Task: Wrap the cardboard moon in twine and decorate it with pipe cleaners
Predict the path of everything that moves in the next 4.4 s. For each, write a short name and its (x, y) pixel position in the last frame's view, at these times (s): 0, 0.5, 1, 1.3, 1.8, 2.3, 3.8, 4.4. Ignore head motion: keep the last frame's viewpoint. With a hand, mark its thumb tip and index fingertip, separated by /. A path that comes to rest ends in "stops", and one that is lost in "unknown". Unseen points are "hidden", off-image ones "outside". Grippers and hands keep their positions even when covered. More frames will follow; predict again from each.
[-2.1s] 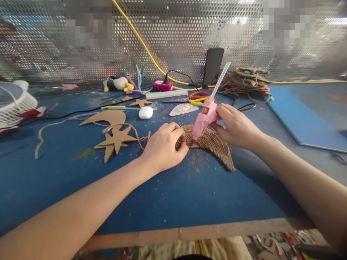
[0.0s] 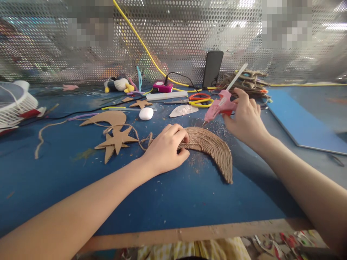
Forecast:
twine-covered cardboard moon: (207, 142) (208, 143) (207, 148) (207, 148) (207, 148) (204, 146) (204, 113) (182, 107)
pink hot glue gun: (221, 105) (227, 109) (235, 114) stops
loose strand of jute twine: (140, 142) (139, 142) (139, 142) (139, 142) (139, 141) (139, 141) (136, 134) (136, 134)
left hand: (181, 146)/(187, 145) (185, 144)/(188, 144) (188, 145)/(191, 145) (187, 147)/(190, 149) (190, 148)/(189, 150) (194, 150)/(188, 152) (180, 128)/(182, 112) (188, 125)/(179, 110)
right hand: (224, 115)/(231, 92) (215, 126)/(205, 129) (211, 138)/(200, 145) (210, 138)/(199, 146) (209, 139)/(199, 146) (208, 140)/(200, 147) (219, 130)/(219, 98) (213, 123)/(207, 123)

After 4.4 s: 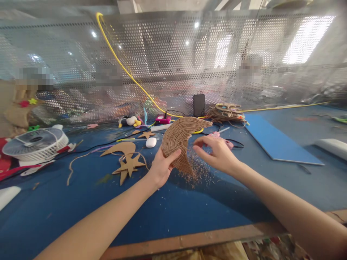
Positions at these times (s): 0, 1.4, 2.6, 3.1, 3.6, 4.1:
twine-covered cardboard moon: (177, 139) (176, 145) (161, 140) stops
red and yellow scissors: (188, 129) (188, 129) hidden (205, 127) (217, 159) (216, 161)
left hand: (181, 150)/(175, 140) (183, 153)/(176, 140) (170, 148)/(165, 142) (170, 147)/(166, 142) (170, 146)/(168, 141) (172, 146)/(168, 140)

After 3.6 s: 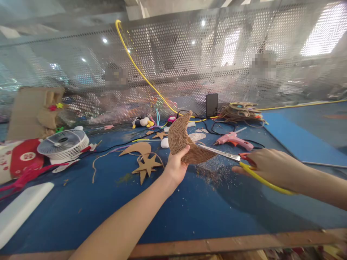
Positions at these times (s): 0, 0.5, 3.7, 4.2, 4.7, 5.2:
twine-covered cardboard moon: (179, 140) (181, 140) (191, 146) (197, 149) (231, 173) (210, 173)
red and yellow scissors: (240, 160) (239, 162) (210, 123) (212, 125) stops
left hand: (190, 146)/(186, 141) (192, 147)/(187, 140) (194, 151)/(194, 149) (202, 156)/(199, 147) (202, 160)/(199, 157) (189, 147)/(194, 147)
right hand: (235, 167)/(255, 171) (231, 168)/(253, 175) (211, 127)/(209, 122) (205, 119)/(200, 129) (260, 160)/(257, 160) (228, 166)/(221, 156)

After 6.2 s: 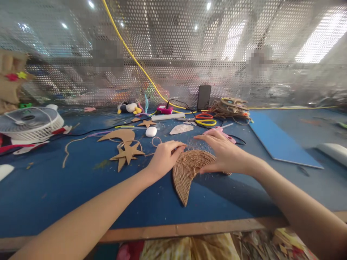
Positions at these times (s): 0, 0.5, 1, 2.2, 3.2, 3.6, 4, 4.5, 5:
twine-covered cardboard moon: (191, 162) (185, 158) (185, 156) (181, 158) (180, 159) (180, 158) (181, 158) (182, 157) (185, 156)
pink hot glue gun: (219, 133) (219, 133) (214, 133) (198, 140) (196, 143) (197, 142) (198, 142) (200, 143) (214, 126)
left hand: (182, 147)/(187, 147) (177, 143)/(179, 143) (175, 142)/(176, 146) (175, 145)/(177, 147) (176, 145)/(177, 148) (176, 145)/(177, 148) (175, 145)/(177, 148) (175, 145)/(177, 148) (178, 146)/(181, 147)
right hand: (200, 172)/(194, 142) (200, 164)/(194, 146) (215, 135)/(223, 139) (203, 148)/(205, 144) (203, 147)/(201, 143) (205, 145)/(202, 141) (208, 141)/(204, 139) (211, 140)/(204, 139) (216, 133)/(218, 124)

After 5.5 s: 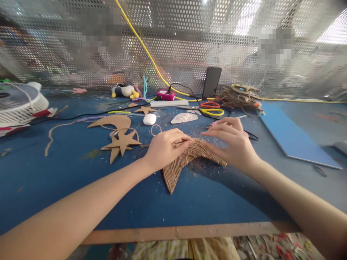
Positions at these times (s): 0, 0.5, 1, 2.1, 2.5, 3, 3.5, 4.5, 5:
twine-covered cardboard moon: (191, 150) (193, 150) (191, 146) (193, 144) (192, 144) (192, 144) (192, 143) (192, 143) (196, 144)
left hand: (190, 141)/(192, 142) (191, 145)/(192, 145) (184, 137)/(187, 137) (184, 146)/(188, 148) (185, 146)/(188, 148) (185, 146)/(188, 148) (186, 146)/(188, 148) (190, 153)/(185, 151) (188, 155)/(182, 155)
right hand: (206, 142)/(202, 134) (205, 143)/(201, 145) (200, 154)/(201, 131) (205, 153)/(197, 153) (205, 154)/(197, 153) (204, 154)/(196, 154) (204, 156)/(196, 157) (200, 155)/(191, 153) (199, 154)/(195, 135)

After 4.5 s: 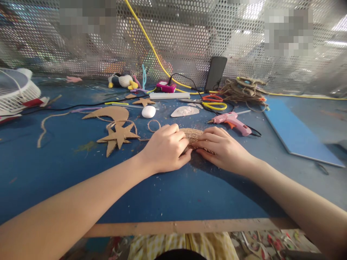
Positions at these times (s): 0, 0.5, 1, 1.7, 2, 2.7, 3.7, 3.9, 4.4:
left hand: (190, 148)/(186, 146) (188, 150)/(182, 150) (185, 148)/(183, 148) (185, 150)/(182, 152) (183, 150)/(183, 153) (188, 154)/(182, 157) (177, 137)/(181, 134) (176, 137)/(179, 134) (180, 138)/(187, 138)
right hand: (201, 150)/(192, 148) (200, 149)/(196, 130) (205, 148)/(197, 140) (205, 151)/(195, 147) (205, 151)/(195, 148) (204, 152)/(192, 148) (205, 146)/(200, 146) (207, 142)/(204, 144) (212, 137)/(211, 140)

